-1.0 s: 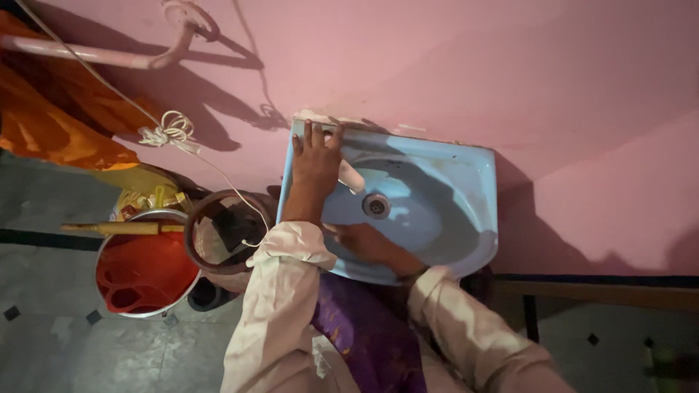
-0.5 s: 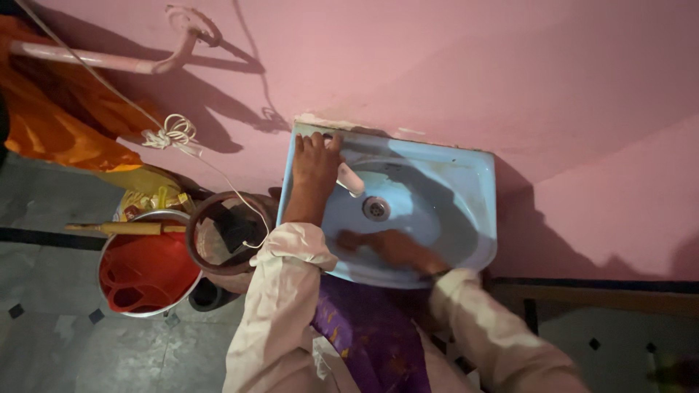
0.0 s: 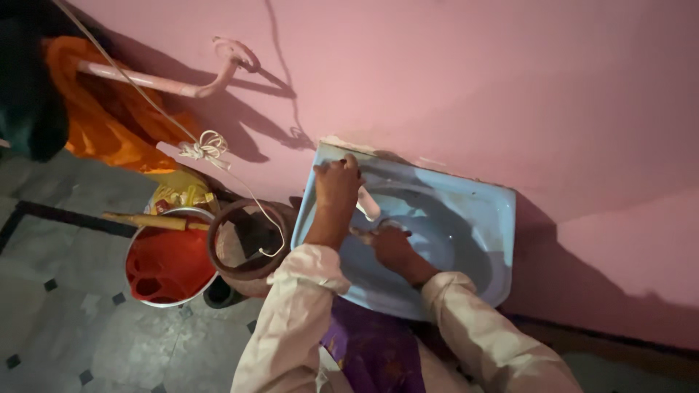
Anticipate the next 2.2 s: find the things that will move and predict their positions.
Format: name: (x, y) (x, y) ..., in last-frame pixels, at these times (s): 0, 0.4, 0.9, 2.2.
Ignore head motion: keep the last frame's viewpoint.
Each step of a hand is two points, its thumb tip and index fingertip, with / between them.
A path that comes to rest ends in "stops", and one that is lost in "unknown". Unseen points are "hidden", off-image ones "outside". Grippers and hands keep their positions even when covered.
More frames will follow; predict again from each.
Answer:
small dark red scrub brush: (366, 236) (439, 257) (412, 225) (394, 227)
left hand: (363, 180)/(345, 155) (352, 209)/(351, 204) (390, 228)/(391, 224) (348, 236)/(351, 229)
right hand: (378, 242)/(357, 232) (456, 257)/(454, 256) (428, 234)/(423, 228) (410, 229)/(411, 230)

